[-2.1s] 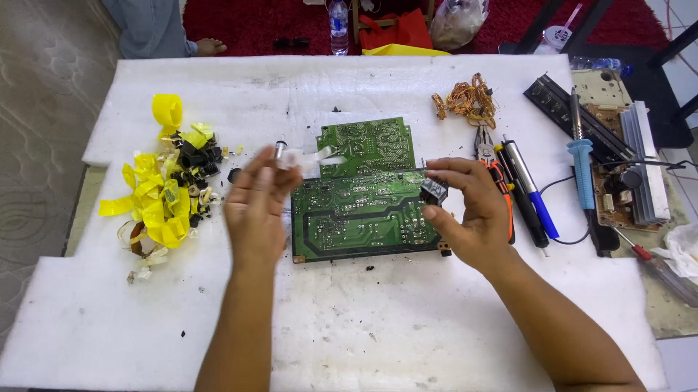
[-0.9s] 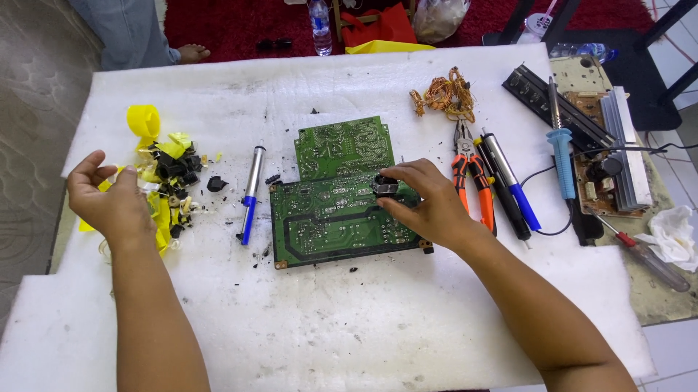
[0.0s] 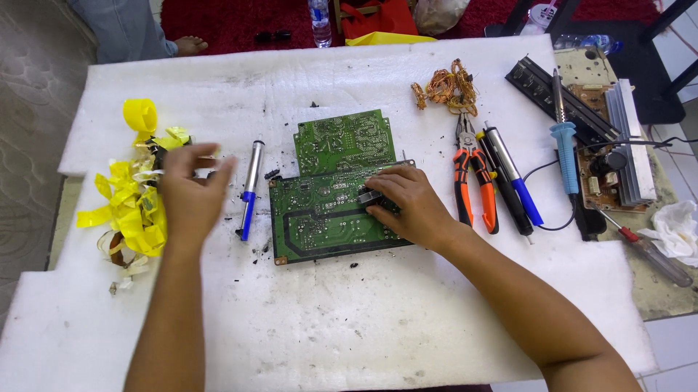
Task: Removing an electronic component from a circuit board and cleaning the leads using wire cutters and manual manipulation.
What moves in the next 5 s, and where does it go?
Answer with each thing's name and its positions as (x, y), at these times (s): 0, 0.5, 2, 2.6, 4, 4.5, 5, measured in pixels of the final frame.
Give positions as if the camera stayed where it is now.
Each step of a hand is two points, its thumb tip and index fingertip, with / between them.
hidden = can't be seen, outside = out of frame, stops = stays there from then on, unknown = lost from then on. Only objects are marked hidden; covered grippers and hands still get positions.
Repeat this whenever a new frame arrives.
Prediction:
orange and black pliers: (470, 161) (470, 161) (412, 206) (410, 207) (397, 214) stops
left hand: (236, 162)/(217, 149) (371, 212)/(363, 189) (368, 204)/(352, 188) stops
right hand: (368, 207)/(364, 183) (478, 144)/(484, 142) (447, 245)/(430, 209) (452, 254)/(440, 214) (437, 254)/(425, 222) (430, 249)/(423, 216) (432, 246)/(424, 219)

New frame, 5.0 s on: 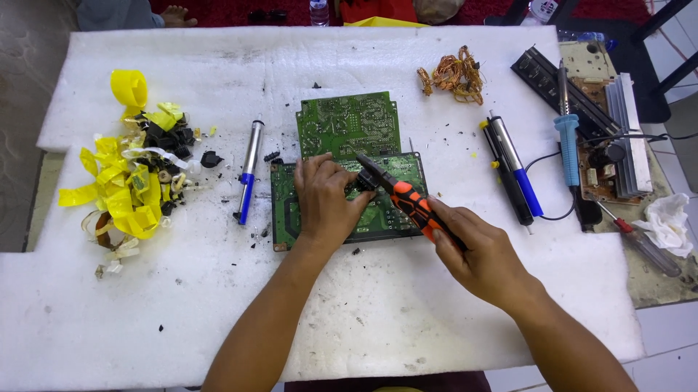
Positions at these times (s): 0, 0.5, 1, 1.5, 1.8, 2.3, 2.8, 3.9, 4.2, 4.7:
small black transformer with copper windings: (364, 181) (361, 185) (362, 183) (365, 182) (368, 181) (363, 171) (368, 172) (379, 184) stops
orange and black pliers: (407, 198) (403, 200) (403, 200) (406, 198) (411, 197) (462, 169) (465, 170) (469, 165) stops
left hand: (369, 192)/(355, 178) (367, 192)/(354, 179) (368, 195)/(355, 179) (367, 194)/(355, 180) (366, 195)/(355, 181) (365, 184)/(354, 173) (369, 188)/(363, 178) (384, 199)/(373, 180) (381, 199)/(376, 172) (373, 195)/(373, 163)
right hand: (437, 233)/(430, 205) (438, 229)/(433, 205) (425, 236)/(427, 203) (430, 243)/(432, 199) (433, 245)/(437, 199) (468, 218)/(484, 167) (472, 196)/(478, 176) (391, 190)/(383, 177) (392, 193)/(382, 182) (395, 184)/(388, 171)

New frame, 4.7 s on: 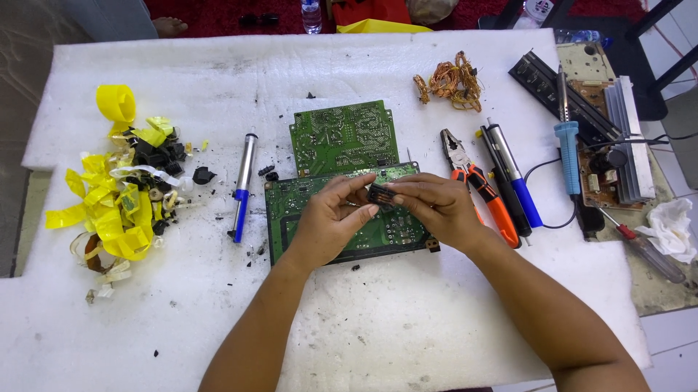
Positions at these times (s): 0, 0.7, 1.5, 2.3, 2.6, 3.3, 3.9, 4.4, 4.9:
left hand: (373, 209)/(371, 176) (363, 202)/(361, 180) (394, 212)/(368, 183) (381, 204)/(375, 177) (381, 208)/(379, 181) (374, 199)/(375, 178) (377, 203)/(377, 174) stops

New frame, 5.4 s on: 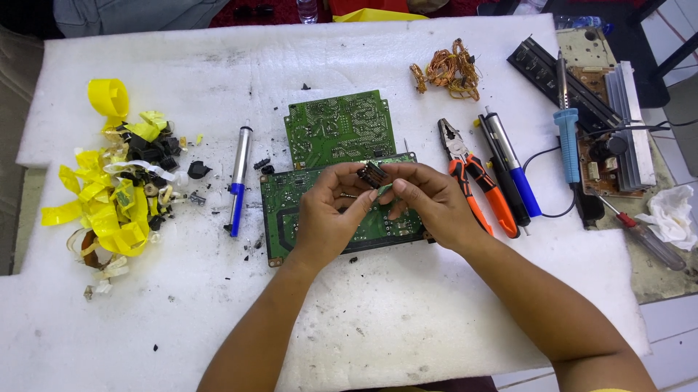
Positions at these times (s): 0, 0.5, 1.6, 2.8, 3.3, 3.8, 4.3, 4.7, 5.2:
small black transformer with copper windings: (372, 175) (380, 186) (385, 192) (320, 157) (234, 135) (251, 140) (351, 169) (352, 170) (368, 195)
left hand: (373, 194)/(362, 168) (378, 200)/(368, 165) (382, 204)/(383, 176) (311, 163)/(318, 152) (222, 154)/(228, 134) (240, 157)/(234, 125) (347, 184)/(343, 152) (346, 184)/(344, 156) (369, 203)/(366, 190)
right hand: (396, 183)/(382, 166) (389, 191)/(385, 175) (394, 183)/(392, 179) (385, 201)/(380, 191) (370, 210)/(366, 208) (285, 192)/(274, 176) (374, 184)/(364, 166) (366, 194)/(355, 183) (394, 160)/(387, 149)

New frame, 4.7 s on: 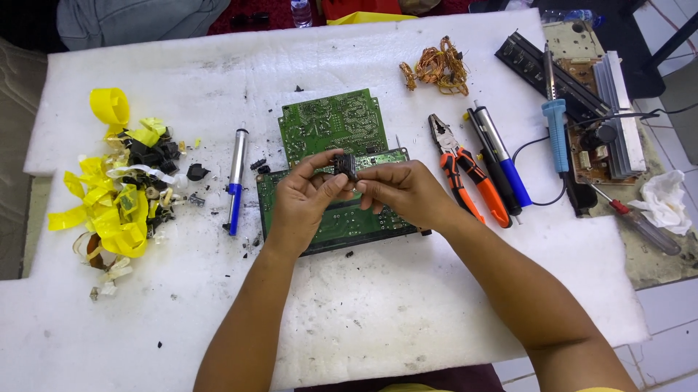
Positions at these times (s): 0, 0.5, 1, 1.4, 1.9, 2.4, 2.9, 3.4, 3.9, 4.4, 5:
small black transformer with copper windings: (346, 167) (362, 191) (315, 152) (314, 152) (306, 153) (332, 159) (348, 169) (379, 141) (361, 179) (361, 182) (332, 160)
left hand: (340, 181)/(337, 153) (363, 198)/(361, 186) (322, 160)/(307, 145) (322, 162)/(303, 142) (301, 155)/(299, 148) (336, 169)/(324, 154) (348, 179)/(338, 158) (355, 185)/(362, 177) (361, 198)/(361, 152) (362, 196)/(359, 163) (342, 173)/(326, 147)
right hand: (360, 189)/(349, 179) (385, 155)/(378, 145) (364, 209)/(357, 207) (359, 199)/(350, 191) (361, 212)/(353, 212) (374, 200)/(353, 176) (358, 184)/(349, 189) (397, 141)/(392, 138) (378, 159)/(369, 159) (388, 159)/(385, 156) (362, 193)/(359, 186)

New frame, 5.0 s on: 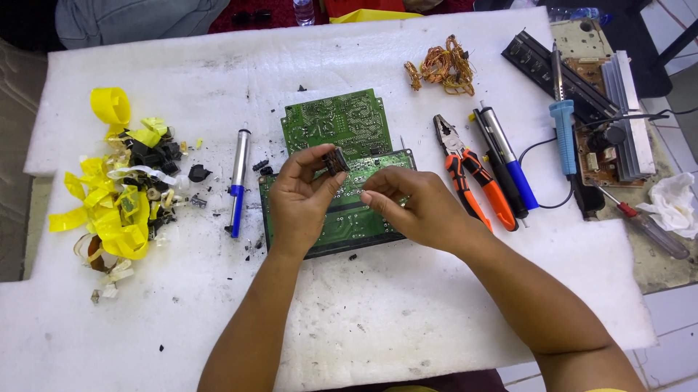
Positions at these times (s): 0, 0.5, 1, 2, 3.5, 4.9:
small black transformer with copper windings: (336, 162) (345, 168) (335, 160) (327, 160) (346, 167) (350, 186)
left hand: (346, 176)/(329, 149) (350, 182)/(335, 155) (327, 166)/(326, 152) (321, 162)/(328, 154) (346, 176)/(339, 162) (341, 175)/(354, 167)
right hand: (366, 197)/(363, 189) (368, 191)/(355, 174) (372, 194)/(352, 170) (359, 204)/(346, 188) (363, 215)/(356, 209) (369, 201)/(360, 202)

